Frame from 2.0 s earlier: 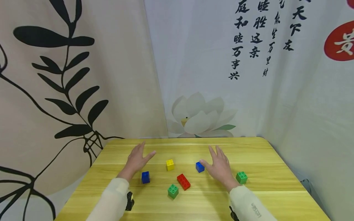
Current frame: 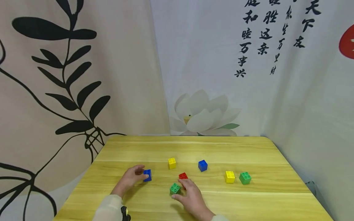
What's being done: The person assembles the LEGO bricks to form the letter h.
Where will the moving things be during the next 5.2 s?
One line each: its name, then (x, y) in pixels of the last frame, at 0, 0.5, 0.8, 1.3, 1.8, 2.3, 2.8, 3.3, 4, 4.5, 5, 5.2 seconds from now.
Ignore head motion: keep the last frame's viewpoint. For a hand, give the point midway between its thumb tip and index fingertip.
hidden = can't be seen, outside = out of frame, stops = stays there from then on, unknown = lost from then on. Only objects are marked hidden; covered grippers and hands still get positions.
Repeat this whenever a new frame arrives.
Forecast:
blue square brick: (147, 176) (147, 175) (147, 175) (149, 174) (156, 169) (167, 173) (173, 179) (173, 179) (175, 178) (175, 178) (174, 179) (171, 178)
left hand: (143, 170) (143, 173) (143, 174) (146, 171) (153, 167) (164, 171) (170, 177) (170, 177) (171, 178) (172, 178) (171, 177) (166, 179)
right hand: (172, 187) (175, 186) (172, 188) (174, 183) (172, 182) (172, 182) (172, 183) (172, 183) (172, 182) (172, 183) (177, 182) (180, 181)

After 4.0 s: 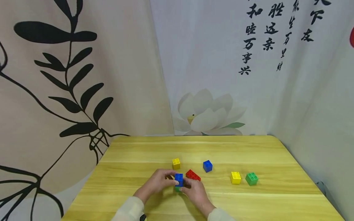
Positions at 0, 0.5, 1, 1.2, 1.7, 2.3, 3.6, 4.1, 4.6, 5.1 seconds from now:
blue square brick: (179, 180) (179, 180) (178, 180) (174, 179) (166, 174) (161, 172) stops
green square brick: (178, 188) (178, 189) (178, 189) (181, 185) (171, 179) (162, 180) stops
left hand: (176, 179) (176, 179) (175, 178) (170, 181) (162, 174) (157, 171) (177, 154) (192, 157) (210, 163) (223, 170)
right hand: (177, 184) (176, 184) (181, 183) (184, 183) (192, 179) (200, 174) (240, 158) (249, 161) (252, 168) (251, 176)

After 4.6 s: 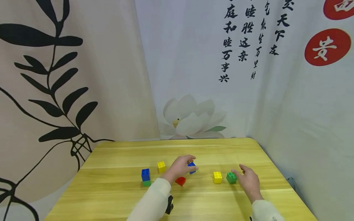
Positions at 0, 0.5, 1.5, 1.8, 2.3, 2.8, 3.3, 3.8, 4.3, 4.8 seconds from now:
green square brick: (232, 177) (232, 177) (232, 177) (231, 175) (226, 169) (219, 172) (218, 173) stops
left hand: (194, 163) (206, 170) (214, 178) (213, 179) (213, 179) (213, 179) (213, 180) (212, 181) (211, 178) (208, 177)
right hand: (232, 167) (231, 174) (231, 177) (229, 174) (224, 168) (217, 171) (215, 172) stops

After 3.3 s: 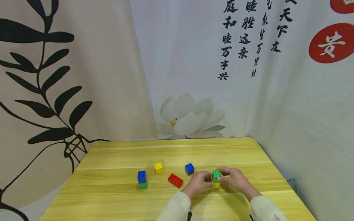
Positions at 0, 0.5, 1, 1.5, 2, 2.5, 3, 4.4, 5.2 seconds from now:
yellow square brick: (216, 185) (216, 185) (215, 185) (213, 185) (209, 184) (203, 183) (196, 182) (190, 182) (190, 182)
green square brick: (217, 176) (216, 176) (216, 176) (214, 176) (210, 175) (204, 175) (197, 174) (191, 173) (191, 173)
left hand: (211, 182) (211, 183) (209, 180) (207, 179) (199, 175) (186, 170) (175, 168) (171, 173) (172, 173)
right hand: (214, 174) (212, 174) (212, 174) (211, 174) (207, 174) (201, 173) (194, 172) (188, 171) (188, 171)

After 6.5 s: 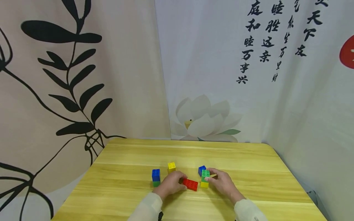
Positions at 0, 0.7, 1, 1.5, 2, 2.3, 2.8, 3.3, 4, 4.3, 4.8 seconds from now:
blue square brick: (156, 175) (156, 175) (156, 175) (156, 175) (156, 175) (156, 175) (156, 175) (156, 175) (156, 175) (158, 175) (174, 175)
green square brick: (157, 184) (157, 184) (157, 184) (157, 184) (157, 184) (157, 184) (157, 184) (157, 184) (157, 184) (158, 183) (174, 184)
long red brick: (190, 184) (188, 173) (188, 167) (190, 166) (193, 169) (196, 170) stops
green square brick: (205, 176) (206, 176) (206, 176) (202, 176) (201, 177) (200, 178) stops
left hand: (184, 183) (181, 173) (181, 169) (184, 165) (187, 168) (190, 170) (190, 171) (190, 168) (153, 170) (154, 173) (171, 174)

